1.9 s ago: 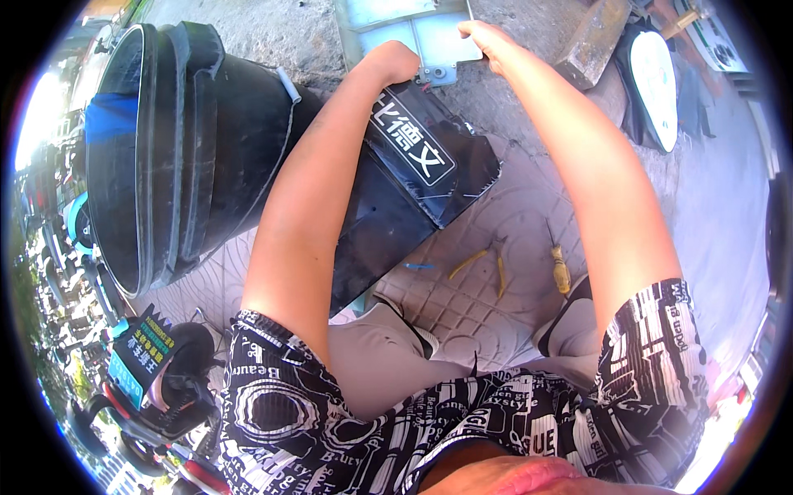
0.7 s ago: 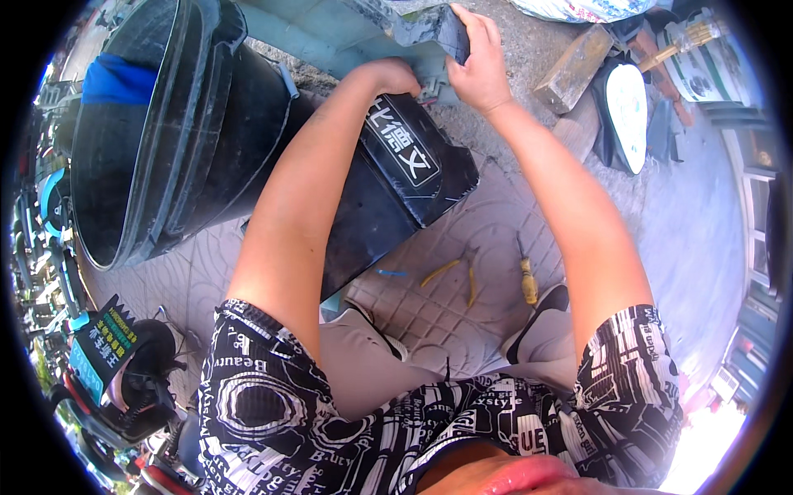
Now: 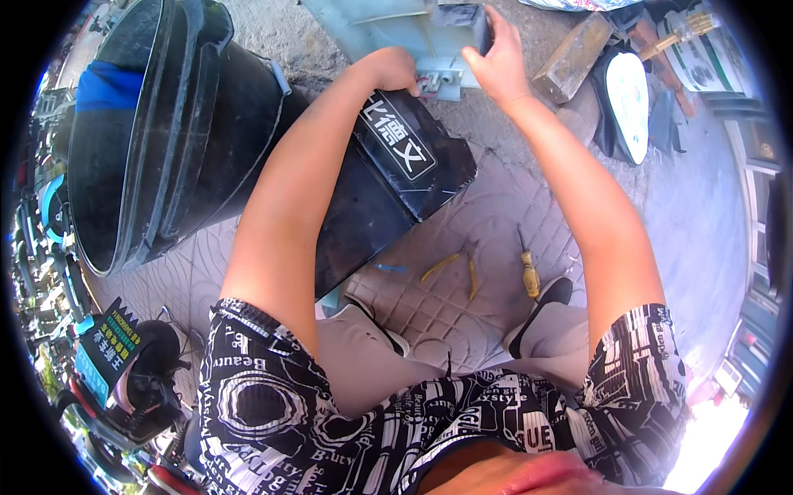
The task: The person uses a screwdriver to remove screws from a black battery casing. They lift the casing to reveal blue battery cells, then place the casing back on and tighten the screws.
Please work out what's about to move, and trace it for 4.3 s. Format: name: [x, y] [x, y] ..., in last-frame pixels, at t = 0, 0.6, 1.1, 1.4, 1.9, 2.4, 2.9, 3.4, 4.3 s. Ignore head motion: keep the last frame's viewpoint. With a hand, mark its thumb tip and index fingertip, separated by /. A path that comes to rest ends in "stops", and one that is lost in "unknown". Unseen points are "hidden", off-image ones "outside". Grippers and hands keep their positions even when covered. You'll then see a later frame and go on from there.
grey-green plastic casing: [403, 31] [364, 24] [475, 46] [508, 58] [497, 56] [511, 46] [515, 44] [520, 38] [525, 21]
yellow-handled screwdriver: [528, 265] [528, 265] [528, 265] [530, 274] [510, 202] [484, 129] [491, 119] [474, 95] [498, 75]
red wire with small connector: [425, 84] [427, 89] [429, 93] [442, 102] [446, 105] stops
left hand: [414, 98]/[409, 86] [343, 31]/[334, 28] [396, 21]/[382, 19] [422, 30]/[416, 14] [411, 43]/[403, 28] [423, 28]/[418, 12] [443, 15]/[428, 6] [449, 16]/[437, 7] [443, 14]/[438, 8]
right hand: [466, 50]/[489, 12] [452, 70]/[469, 15] [488, 110]/[523, 78] [509, 263]/[525, 251] [509, 214]/[511, 187] [489, 137]/[495, 121] [501, 129]/[500, 110] [503, 102]/[501, 99] [503, 87]/[507, 82]

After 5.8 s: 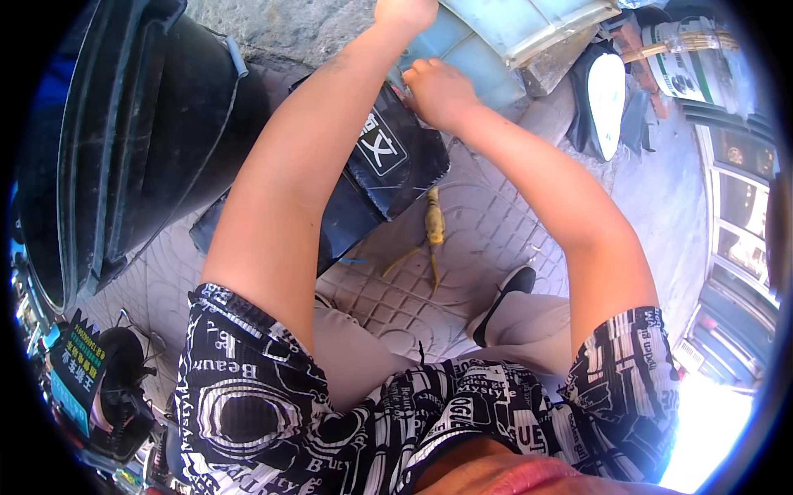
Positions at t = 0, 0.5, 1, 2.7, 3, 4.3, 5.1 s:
grey-green plastic casing: [496, 37] [483, 31] [475, 40] hidden [438, 79] [525, 53] [482, 42]
yellow-handled screwdriver: [434, 213] [434, 213] [434, 213] [434, 213] [434, 213] [468, 137] [470, 169]
right hand: [416, 94]/[416, 86] [418, 96]/[416, 85] [521, 63]/[537, 65] [489, 86]/[514, 73] [400, 242]/[412, 233] [452, 159]/[461, 179] [466, 194]/[477, 204]

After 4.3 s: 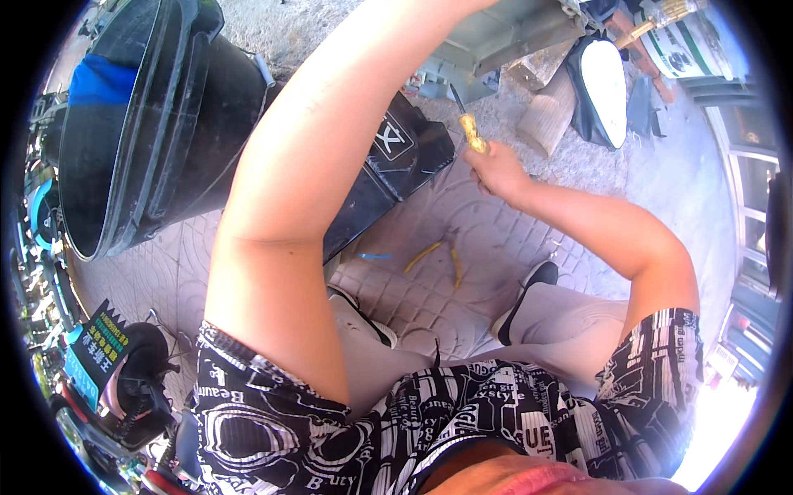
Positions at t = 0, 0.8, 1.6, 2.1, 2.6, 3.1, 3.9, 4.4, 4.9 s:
grey-green plastic casing: [496, 37] [454, 33] [441, 31] [447, 27] [420, 22] [421, 21] [448, 5] [412, 13] [423, 18]
yellow-handled screwdriver: [468, 125] [474, 154] [456, 92] [457, 91] [437, 70] [446, 91] [469, 161] stops
red wire with small connector: hidden [406, 81] [414, 78] [423, 77] [397, 60] [395, 70] [411, 74] [419, 78] [419, 86]
right hand: [461, 152]/[473, 171] [478, 184]/[490, 194] [451, 101]/[454, 121] [451, 98]/[458, 117] [439, 84]/[444, 110] [459, 109]/[477, 103] [412, 67]/[406, 79] [418, 76]/[410, 93] [418, 86]/[421, 109]

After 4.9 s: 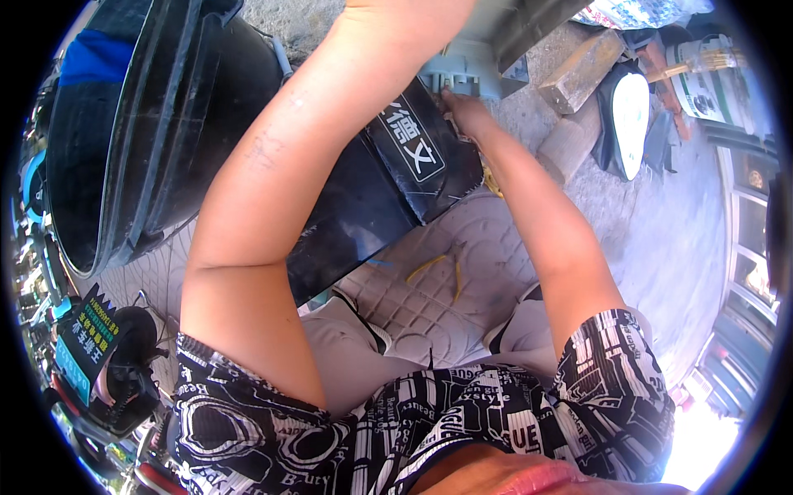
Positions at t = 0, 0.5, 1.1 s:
grey-green plastic casing: [489, 40] [492, 44] [458, 53]
red wire with small connector: [442, 89] [443, 97] [463, 115]
right hand: [442, 90]/[441, 113] [444, 99]/[434, 103] [452, 123]/[443, 120]

